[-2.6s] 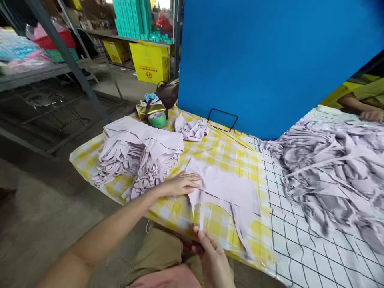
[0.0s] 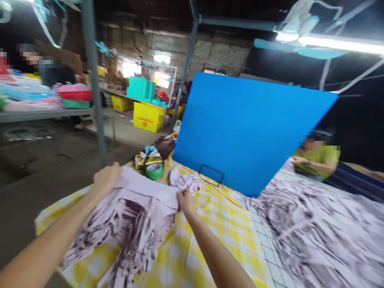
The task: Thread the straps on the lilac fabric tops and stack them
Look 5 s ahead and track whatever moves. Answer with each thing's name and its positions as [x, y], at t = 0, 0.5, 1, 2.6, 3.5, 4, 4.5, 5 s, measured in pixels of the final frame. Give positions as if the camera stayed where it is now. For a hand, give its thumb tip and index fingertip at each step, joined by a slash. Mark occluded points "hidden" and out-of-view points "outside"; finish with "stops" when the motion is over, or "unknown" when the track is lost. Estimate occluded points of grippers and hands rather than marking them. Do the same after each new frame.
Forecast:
lilac strappy top: [147, 192] [140, 188] stops
lilac strappy top: hidden hidden [305, 205] hidden outside [215, 262] outside outside
right hand: [179, 194]/[179, 194] [274, 221]/[276, 215] [295, 217]/[289, 219] [250, 270]/[243, 253] [239, 281]/[231, 282] [239, 271]/[230, 260] outside outside/[229, 271]

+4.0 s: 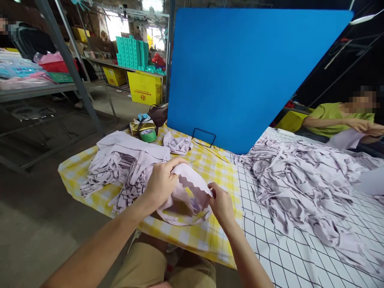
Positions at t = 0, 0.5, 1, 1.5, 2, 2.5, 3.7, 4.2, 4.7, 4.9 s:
lilac strappy top: [189, 188] [194, 203] [183, 204] [163, 222] [128, 245] [129, 259] [184, 228] [202, 216] [200, 192] [200, 191]
left hand: [172, 174]/[188, 166] [162, 169]/[168, 159] [208, 221]/[210, 224] [164, 201]/[157, 208] [137, 208]/[127, 211] [154, 225]/[135, 227] [126, 185]/[123, 189] [167, 178]/[168, 184] unknown
right hand: [212, 197]/[206, 191] [229, 213]/[224, 217] [212, 207]/[204, 198] [176, 219]/[171, 216] [179, 224]/[173, 195] [149, 246]/[151, 233] [247, 252]/[245, 250] [248, 207]/[250, 212] [229, 185]/[227, 186] [228, 181]/[227, 180]

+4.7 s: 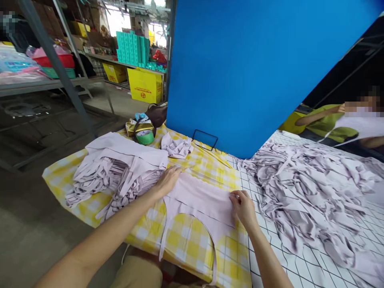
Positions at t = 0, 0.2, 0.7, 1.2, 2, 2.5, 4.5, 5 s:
right hand: [232, 195]/[230, 195] [230, 191]/[229, 188] [232, 227]/[230, 214] outside [216, 204]/[221, 195] [228, 201]/[227, 205] outside [259, 257]/[249, 243]

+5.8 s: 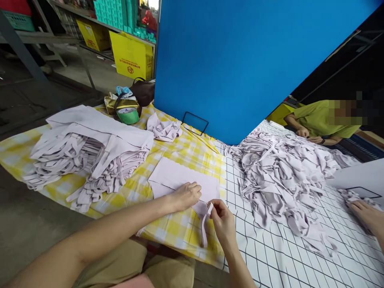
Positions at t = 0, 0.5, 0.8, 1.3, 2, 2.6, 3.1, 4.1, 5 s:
left hand: [197, 198]/[197, 199] [199, 193]/[198, 194] [200, 193]/[198, 194] [200, 193]/[198, 194] [199, 192]/[198, 195] [196, 197]/[199, 197] [189, 197]/[198, 199] [163, 204]/[170, 189] [176, 209]/[173, 221]
right hand: [210, 205]/[208, 207] [208, 196]/[203, 196] [207, 194]/[203, 195] [207, 193]/[202, 194] [206, 192]/[200, 193] [205, 198]/[202, 193] [210, 262]/[212, 247] outside [185, 195]/[181, 195]

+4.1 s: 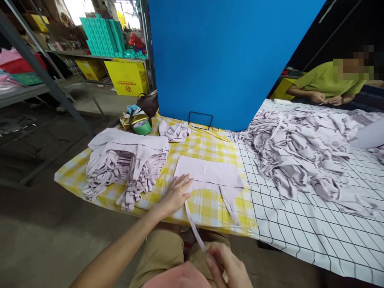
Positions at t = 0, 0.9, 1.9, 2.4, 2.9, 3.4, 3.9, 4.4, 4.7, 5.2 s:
left hand: [192, 193]/[195, 180] [206, 189]/[206, 201] [203, 191]/[201, 207] [192, 179]/[197, 176] [196, 173]/[197, 174] [197, 172]/[197, 173] [197, 172]/[196, 174] [194, 177]/[196, 176] [189, 176]/[195, 176] [181, 167]/[183, 168]
right hand: [209, 255]/[207, 259] [211, 177]/[207, 179] [200, 194]/[196, 191] [204, 183]/[201, 187] [202, 173]/[201, 175] [201, 171]/[198, 172] [199, 172]/[194, 171] [200, 174]/[197, 173] [199, 200]/[197, 192] [202, 219]/[202, 206]

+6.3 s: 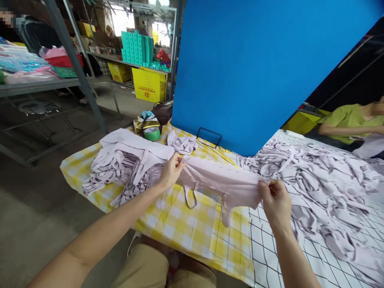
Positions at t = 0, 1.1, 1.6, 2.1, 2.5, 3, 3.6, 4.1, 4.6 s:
lilac strappy top: [221, 181] [147, 149] [137, 146] stops
lilac strappy top: hidden hidden hidden [287, 162] [278, 156] [235, 194] [213, 191] [218, 230] [216, 223]
left hand: [186, 163]/[182, 165] [120, 128]/[119, 122] unknown
right hand: [262, 182]/[266, 186] [171, 144]/[173, 147] [220, 167]/[221, 162] [279, 167]/[275, 170] [260, 201]/[258, 210] [187, 243]/[186, 244] [221, 202]/[219, 205] [223, 242]/[228, 246] [276, 239]/[277, 259]

